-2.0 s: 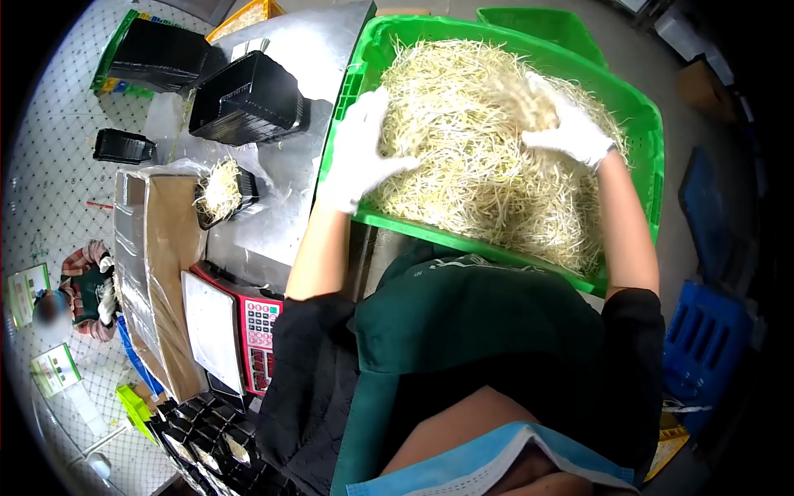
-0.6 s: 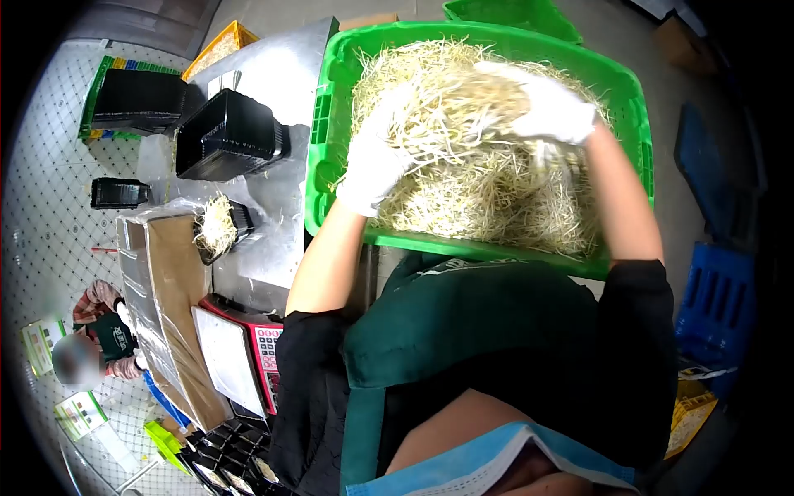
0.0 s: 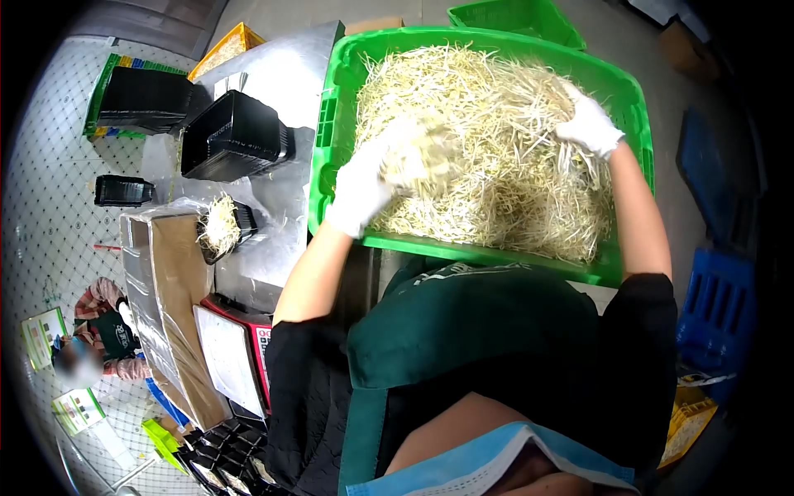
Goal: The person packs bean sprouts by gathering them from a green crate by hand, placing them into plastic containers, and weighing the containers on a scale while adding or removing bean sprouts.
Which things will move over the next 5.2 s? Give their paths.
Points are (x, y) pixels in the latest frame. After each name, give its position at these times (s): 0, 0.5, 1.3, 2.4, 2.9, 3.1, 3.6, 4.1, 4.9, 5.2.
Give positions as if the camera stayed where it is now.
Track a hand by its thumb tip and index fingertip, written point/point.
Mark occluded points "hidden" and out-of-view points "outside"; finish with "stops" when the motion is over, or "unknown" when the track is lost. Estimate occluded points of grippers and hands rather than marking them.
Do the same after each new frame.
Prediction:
black plastic tray: (212, 134) (212, 134) (212, 134) (212, 134) (212, 134) (212, 134) (215, 129) (205, 139) (326, 217) (361, 191)
handful of bean sprouts: hidden hidden (476, 123) (451, 116) (439, 145) (463, 128) (438, 150) (571, 122) (563, 134) (530, 151)
left hand: (413, 177)/(404, 129) (443, 179)/(458, 142) (469, 152)/(426, 83) (409, 180)/(400, 113) (379, 174)/(331, 113) (348, 206)/(328, 178) (205, 144)/(191, 135) (168, 157)/(159, 162) (267, 243)/(270, 227) (297, 232)/(304, 213)
right hand: (547, 129)/(551, 87) (447, 141)/(449, 117) (500, 159)/(491, 92) (459, 96)/(468, 56) (419, 159)/(445, 92) (445, 134)/(451, 66) (421, 176)/(427, 97) (552, 111)/(552, 80) (551, 130)/(544, 103) (516, 140)/(514, 84)

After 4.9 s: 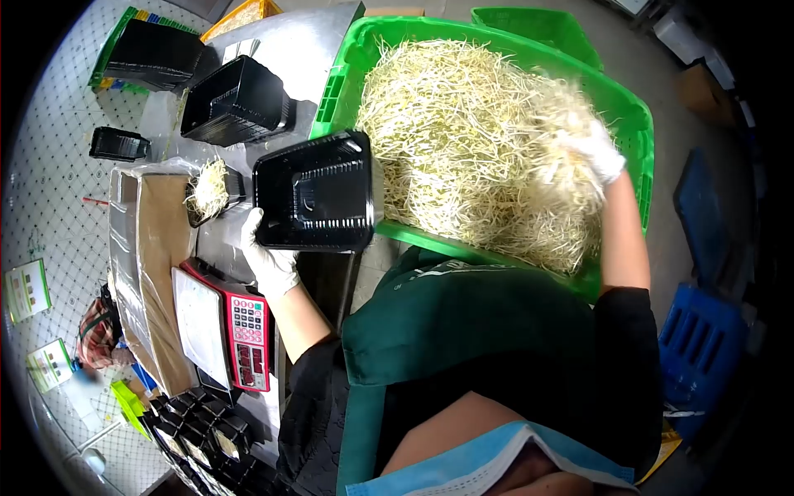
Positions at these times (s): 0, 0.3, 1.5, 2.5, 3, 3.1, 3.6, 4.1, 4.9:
black plastic tray: (315, 192) (353, 168) (181, 334) (181, 343) (181, 342) (181, 339) (171, 347) (187, 350) (189, 357)
handful of bean sprouts: (566, 146) (530, 158) (163, 332) (178, 328) (179, 325) (177, 329) (171, 347) (184, 347) (187, 352)
small tuft of bean sprouts: hidden hidden hidden hidden (171, 286) (159, 260) (176, 236) hidden hidden
left hand: (253, 211)/(259, 195) (284, 203)/(294, 185) (182, 352)/(175, 339) (184, 335)/(171, 327) (185, 335)/(175, 326) (188, 335)/(177, 326) (182, 357)/(152, 354) (190, 343)/(173, 335) (200, 356)/(181, 352)
right hand: (555, 140)/(552, 113) (518, 144)/(526, 89) (178, 357)/(174, 345) (191, 310)/(170, 309) (177, 294)/(174, 293) (163, 265)/(157, 262) (179, 229)/(156, 220) (195, 329)/(180, 332) (229, 260)/(224, 253)

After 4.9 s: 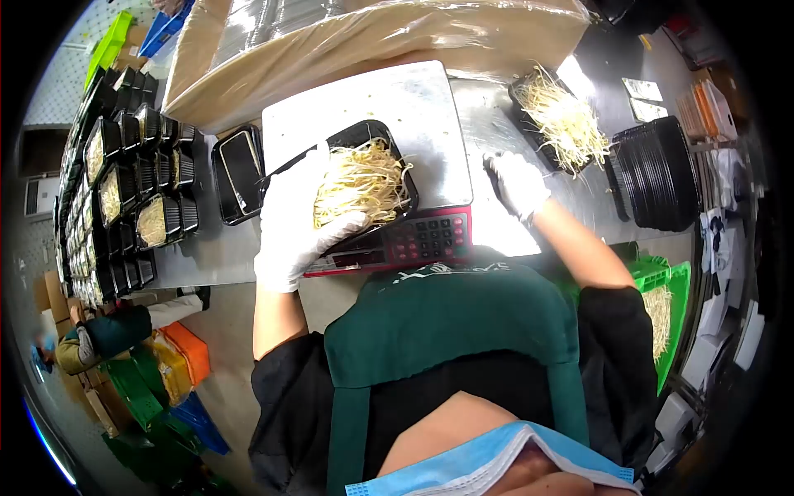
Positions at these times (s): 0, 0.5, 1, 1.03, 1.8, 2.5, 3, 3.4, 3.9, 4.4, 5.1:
black plastic tray: (344, 190) (352, 178) (355, 168) (355, 168) (354, 154) (372, 153) (372, 153) (372, 153) (372, 153) (371, 155) (350, 171)
clear plastic lid: hidden hidden hidden hidden hidden outside outside (346, 175) (379, 148) (375, 152) (355, 166)
handful of bean sprouts: (357, 186) (370, 176) (352, 171) (352, 171) (345, 154) (366, 157) (366, 157) (366, 157) (366, 157) (364, 158) (341, 178)
left hand: (368, 221)/(328, 153) (385, 207)/(357, 147) (357, 208)/(315, 154) (365, 204)/(326, 149) (340, 204)/(261, 132) (269, 236)/(231, 214) (254, 241)/(220, 221) (270, 202)/(263, 162) (303, 137)/(293, 116) (307, 139)/(291, 113) (302, 155)/(292, 128)
right hand: (490, 171)/(491, 157) (495, 142)/(483, 109) (489, 150)/(487, 100) (457, 151)/(456, 94) outside outside outside (428, 93)/(415, 43) (425, 86)/(426, 76) (416, 94)/(413, 78) (383, 126)/(388, 83)

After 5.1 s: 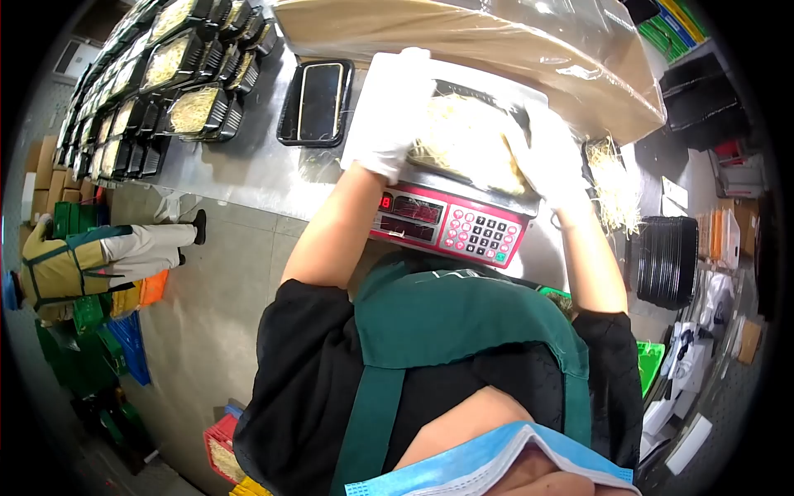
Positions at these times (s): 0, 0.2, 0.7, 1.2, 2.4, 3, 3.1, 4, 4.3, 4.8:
black plastic tray: (471, 140) (442, 162) (158, 123) (175, 100) hidden hidden hidden hidden hidden hidden
clear plastic lid: (471, 139) (442, 161) (156, 121) (174, 99) hidden hidden hidden hidden hidden hidden
handful of bean sprouts: (471, 140) (442, 162) (154, 123) (173, 100) hidden hidden hidden hidden hidden hidden
left hand: (433, 105)/(436, 78) (370, 156)/(380, 168) (156, 137)/(162, 132) (169, 109)/(183, 122) (575, 283)/(585, 251) (639, 387)/(643, 378) (637, 397)/(642, 389) (615, 422)/(618, 420) (613, 421)/(616, 417) (608, 436)/(630, 434)
right hand: (510, 120)/(527, 91) (505, 199)/(507, 165) (574, 157)/(579, 139) (577, 219)/(586, 199) (614, 422)/(602, 423) (618, 406)/(609, 410) (612, 407)/(604, 416) (597, 404)/(592, 406) (625, 400)/(613, 391) (608, 389)/(598, 379)

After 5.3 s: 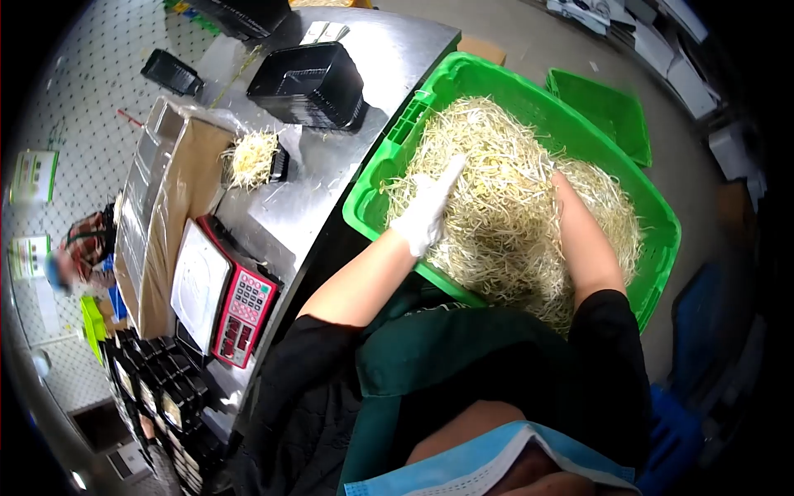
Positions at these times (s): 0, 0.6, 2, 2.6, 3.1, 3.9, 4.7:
large clump of bean sprouts: (494, 186) (645, 165) (569, 232) (555, 237) (555, 237) (555, 237) hidden
handful of bean sprouts: hidden hidden hidden hidden hidden (555, 232) (543, 250)
left hand: (462, 156)/(446, 166) (619, 287)/(570, 176) (509, 256)/(549, 214) (479, 232)/(496, 205) (513, 246)/(551, 233) (532, 234)/(546, 215) (510, 245)/(544, 200)
right hand: (500, 164)/(495, 166) (641, 230)/(655, 195) (525, 266)/(552, 233) (621, 267)/(639, 241) (558, 287)/(572, 248) (568, 264)/(582, 212) (565, 281)/(591, 236)

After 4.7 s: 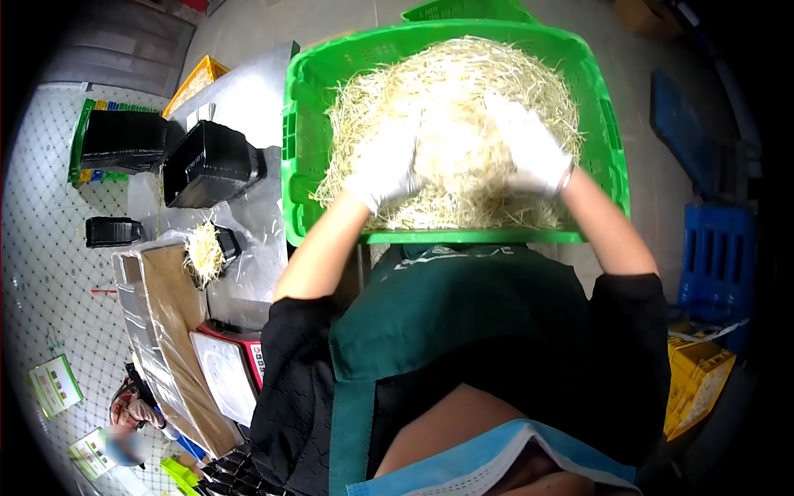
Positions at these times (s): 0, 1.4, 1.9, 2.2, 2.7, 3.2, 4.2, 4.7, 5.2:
black plastic tray: (190, 164) (190, 164) (194, 163) (169, 166) (306, 201) (261, 233) (223, 385) (227, 376) (227, 376)
handful of bean sprouts: (459, 146) (460, 142) (488, 129) (487, 96) (487, 108) (216, 211) (202, 384) (203, 396) (207, 405)
left hand: (429, 164)/(422, 106) (352, 158)/(297, 84) (173, 187)/(167, 194) (134, 191)/(135, 200) (247, 233)/(244, 220) (267, 280)/(210, 254) (214, 396)/(201, 386) (219, 408)/(198, 408) (228, 409)/(201, 414)
right hand: (505, 158)/(488, 100) (438, 158)/(451, 91) (477, 149)/(490, 92) (483, 114)/(485, 48) (489, 120)/(483, 72) (226, 250)/(211, 250) (217, 385)/(196, 389) (227, 351)/(207, 338) (188, 395)/(173, 388)

